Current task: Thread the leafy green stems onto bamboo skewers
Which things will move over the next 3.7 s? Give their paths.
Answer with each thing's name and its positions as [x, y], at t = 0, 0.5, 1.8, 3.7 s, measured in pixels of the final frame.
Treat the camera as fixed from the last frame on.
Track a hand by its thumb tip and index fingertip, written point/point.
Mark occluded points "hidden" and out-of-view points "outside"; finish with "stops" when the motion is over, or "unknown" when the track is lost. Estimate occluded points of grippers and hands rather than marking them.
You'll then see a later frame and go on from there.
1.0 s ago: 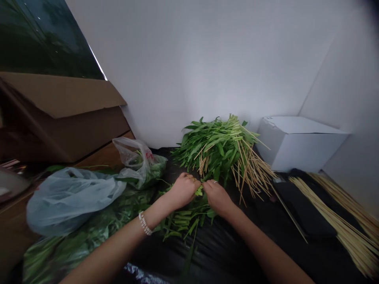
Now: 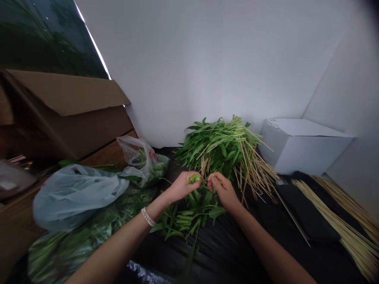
bunch of leafy green stems: [193, 180] [165, 181] [177, 209] [177, 209]
left hand: [200, 180]/[201, 183] [174, 183]/[177, 177] [185, 171]/[191, 165] [128, 189]/[134, 183]
right hand: [211, 178]/[208, 182] [203, 212]/[198, 212] [207, 186]/[206, 184] [211, 179]/[200, 187]

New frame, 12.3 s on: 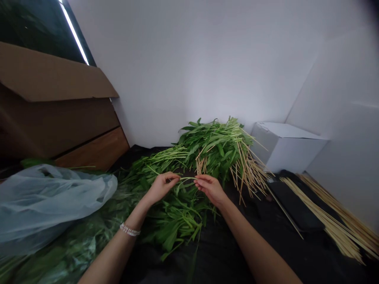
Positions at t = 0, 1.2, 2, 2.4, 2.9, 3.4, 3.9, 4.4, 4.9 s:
leafy green stem: [186, 179] [182, 182] [184, 190] [183, 193] hidden hidden hidden hidden hidden
left hand: [180, 179]/[182, 180] [143, 170]/[171, 169] [183, 192]/[186, 189] [180, 190]/[181, 196] [161, 181]/[174, 182] [163, 183]/[170, 174] [182, 193]/[192, 186] [169, 180]/[171, 176] [173, 182]/[174, 179]
right hand: [197, 181]/[196, 177] [196, 182]/[193, 183] [188, 192]/[187, 192] [187, 190]/[184, 194] [197, 180]/[194, 179] [196, 184]/[193, 182] [197, 178]/[193, 178] [209, 169]/[205, 173] [206, 170]/[202, 174]

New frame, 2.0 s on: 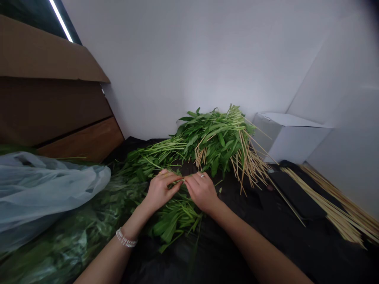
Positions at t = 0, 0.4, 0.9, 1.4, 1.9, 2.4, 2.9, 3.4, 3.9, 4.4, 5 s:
leafy green stem: hidden hidden hidden hidden [190, 169] [186, 166] [186, 167] [186, 168] [190, 166] [186, 170] [179, 171]
left hand: [181, 182]/[184, 180] [178, 180]/[179, 186] [158, 170]/[171, 172] [159, 174]/[167, 165] [180, 183]/[191, 175] [166, 170]/[168, 166] [170, 172]/[172, 169] [166, 172]/[168, 172] [146, 162]/[148, 159] [176, 178]/[179, 173] [164, 173]/[167, 178]
right hand: [186, 182]/[185, 182] [186, 180]/[182, 184] [196, 169]/[192, 169] [195, 175]/[191, 172] [196, 168]/[192, 168] [208, 158]/[204, 163] [206, 160]/[202, 164] [202, 162]/[201, 165] [211, 159]/[210, 163] [199, 165]/[196, 169] [194, 168]/[190, 170]

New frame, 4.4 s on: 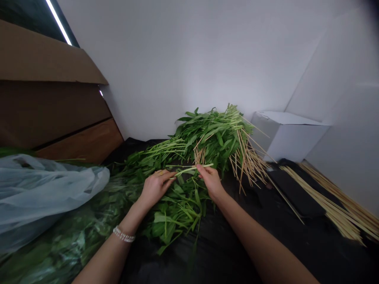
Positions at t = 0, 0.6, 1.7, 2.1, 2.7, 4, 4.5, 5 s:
leafy green stem: [185, 170] [177, 171] [181, 175] [177, 174] [160, 170] [175, 179] [174, 180] [144, 174]
left hand: [174, 178]/[177, 173] [162, 173]/[165, 178] [175, 179]/[179, 174] [171, 177]/[173, 178] [166, 168]/[166, 168] [181, 181]/[181, 182] [174, 179]/[175, 182] [139, 157]/[139, 159]
right hand: [197, 165]/[195, 169] [192, 168]/[188, 170] [189, 172]/[186, 171] [187, 173]/[183, 173] [209, 157]/[206, 165] [186, 179]/[184, 172] [183, 179]/[183, 182] [198, 166]/[198, 170]

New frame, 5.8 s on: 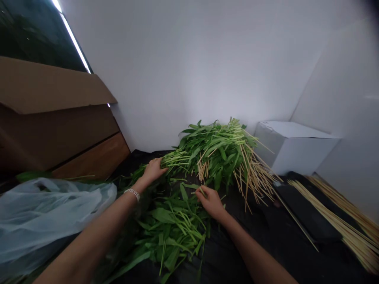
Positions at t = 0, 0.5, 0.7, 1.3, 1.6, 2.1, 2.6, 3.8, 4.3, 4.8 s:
handful of leafy green stems: [167, 161] [156, 143] [175, 189] [175, 193] [175, 193] [175, 193] hidden hidden hidden hidden
leafy green stem: hidden hidden hidden [174, 185] [168, 167] [169, 137] [197, 179] [194, 177] [196, 178] [198, 176]
left hand: [167, 169]/[165, 160] [156, 150]/[156, 144] [173, 187]/[177, 174] [167, 188]/[168, 190] [159, 168]/[158, 169] [161, 144]/[160, 143] [177, 188]/[184, 173] [161, 171]/[163, 170] [186, 182]/[189, 179] [188, 177]/[193, 170]
right hand: [196, 193]/[197, 197] [195, 199]/[196, 204] [196, 201]/[196, 199] [202, 191]/[199, 193] [200, 193]/[197, 194] [198, 192]/[196, 192] [217, 175]/[214, 177] [221, 171]/[220, 175] [215, 174]/[215, 178] [216, 177]/[217, 180]

